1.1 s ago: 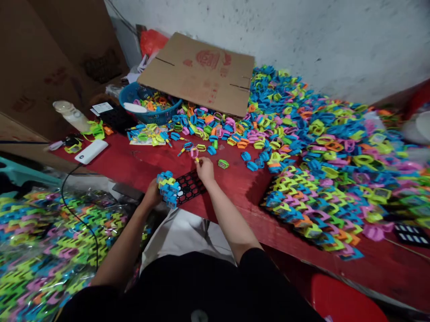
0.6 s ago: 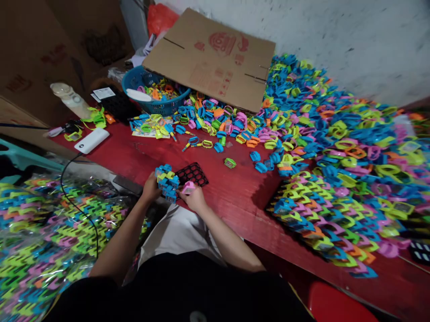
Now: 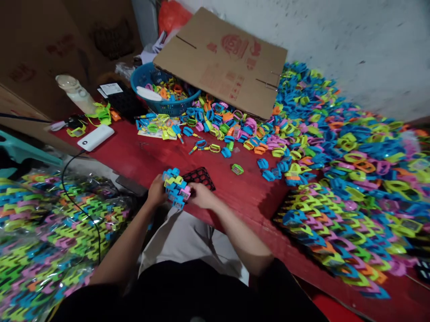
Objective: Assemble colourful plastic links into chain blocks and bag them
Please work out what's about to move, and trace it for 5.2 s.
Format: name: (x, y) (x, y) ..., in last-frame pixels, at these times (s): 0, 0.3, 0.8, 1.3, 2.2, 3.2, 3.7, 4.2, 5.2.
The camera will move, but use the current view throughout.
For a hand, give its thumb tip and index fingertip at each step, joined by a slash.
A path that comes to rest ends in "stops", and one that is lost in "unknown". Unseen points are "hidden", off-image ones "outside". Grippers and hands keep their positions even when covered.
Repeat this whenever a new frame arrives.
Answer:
black grid tray with block of colourful links: (186, 186) (181, 183) (184, 177) (184, 178) (180, 191) (189, 193) (191, 193) (188, 191) (181, 188)
pink plastic link: (186, 191) (185, 186) (186, 183) (186, 182) hidden hidden hidden hidden hidden
blue plastic link: (200, 143) (199, 142) (204, 186) (192, 189) hidden hidden hidden hidden hidden
yellow plastic link: (214, 148) (214, 148) (214, 148) (214, 148) (195, 173) (188, 178) (189, 178) (186, 177) (186, 174)
blue plastic link: hidden hidden hidden hidden hidden hidden hidden (195, 165) (206, 180)
right hand: (184, 193)/(182, 189) (188, 151)/(188, 149) (188, 192)/(192, 192) (190, 196)/(186, 193) (184, 178)/(185, 179) (145, 132)/(144, 124) (147, 135)/(145, 126) (191, 156)/(188, 152) (195, 186)/(199, 185)

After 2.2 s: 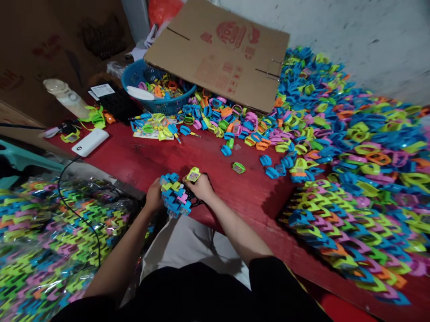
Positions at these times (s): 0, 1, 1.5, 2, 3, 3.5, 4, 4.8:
black grid tray with block of colourful links: (179, 194) (189, 197) (191, 196) (188, 194) (181, 192) (184, 192) stops
yellow plastic link: (193, 175) (187, 181) (188, 181) (185, 180) (184, 177) (186, 178) hidden hidden
blue plastic link: hidden hidden hidden (194, 166) (205, 183) (194, 187) (190, 189) hidden
yellow plastic link: hidden hidden hidden hidden (220, 171) (220, 171) (220, 171) (227, 179)
left hand: (172, 191)/(172, 184) (175, 193)/(174, 191) (172, 194)/(173, 193) (173, 193)/(173, 189) stops
right hand: (182, 181)/(183, 182) (141, 135)/(139, 127) (144, 137)/(141, 128) (190, 157)/(186, 153) (193, 190)/(198, 188) (183, 187)/(192, 193) (185, 193)/(184, 191) (211, 167)/(215, 164)

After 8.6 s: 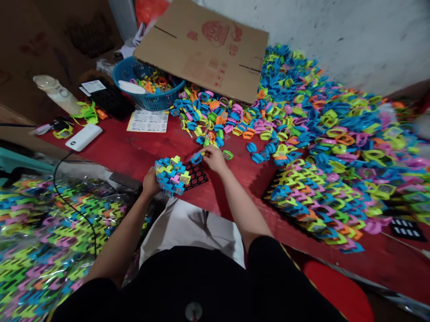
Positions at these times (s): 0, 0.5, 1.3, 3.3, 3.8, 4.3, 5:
black grid tray with block of colourful links: (179, 175) (178, 176) (180, 176) hidden (177, 185) (177, 185) (181, 186)
blue plastic link: (196, 158) (202, 183) (191, 183) hidden hidden hidden hidden
yellow plastic link: (215, 149) (215, 149) (215, 149) (212, 164) (196, 167) (190, 167) (190, 171)
right hand: (197, 155)/(199, 156) (188, 184)/(195, 187) (184, 188)/(186, 184) (194, 169)/(199, 165) (186, 170)/(188, 173) (184, 172)/(186, 172) (193, 172)/(188, 172)

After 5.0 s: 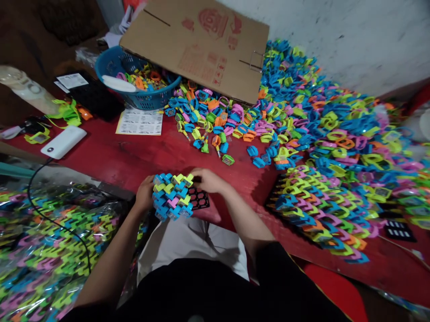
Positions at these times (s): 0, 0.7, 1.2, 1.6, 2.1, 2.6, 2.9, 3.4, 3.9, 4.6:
black grid tray with block of colourful links: (179, 195) (177, 193) (175, 191) (175, 189) stops
green plastic link: (205, 148) (217, 158) (198, 184) (192, 181) (189, 179) hidden hidden hidden hidden hidden
blue plastic link: (198, 144) (198, 144) (198, 144) (198, 144) (198, 144) (212, 173) (223, 191) (208, 192) (206, 190) (200, 190)
right hand: (192, 179)/(186, 180) (202, 172)/(206, 168) (187, 185)/(192, 187) (187, 187)/(186, 189) (204, 159)/(202, 162) (209, 174)/(210, 175) (195, 185)/(198, 187) (190, 189)/(193, 192) (191, 190)/(193, 193) (189, 193)/(185, 188)

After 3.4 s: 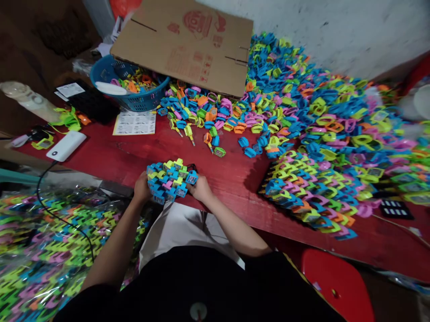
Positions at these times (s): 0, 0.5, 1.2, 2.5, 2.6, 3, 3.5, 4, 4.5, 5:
black grid tray with block of colourful links: (171, 180) (172, 183) (172, 182) (172, 182) (171, 180) (167, 171) (166, 172) (167, 173) (170, 183) (170, 187)
orange plastic link: (208, 138) (208, 138) (208, 138) (192, 181) (191, 180) (186, 166) (185, 166) (190, 167) (187, 181) (186, 188)
yellow plastic link: (188, 131) (188, 131) (188, 131) (188, 131) (188, 131) (188, 131) (198, 170) (189, 171) (189, 188) (187, 196)
yellow plastic link: hidden hidden hidden hidden hidden hidden (173, 123) (173, 123) (174, 125) (190, 153)
right hand: (184, 182)/(186, 185) (185, 183)/(187, 185) (184, 186)/(180, 182) (185, 188)/(185, 189) (185, 189)/(183, 188) (189, 140)/(189, 140) (183, 176)/(188, 177) (185, 181)/(179, 178) (174, 131)/(173, 121) (196, 157)/(195, 156)

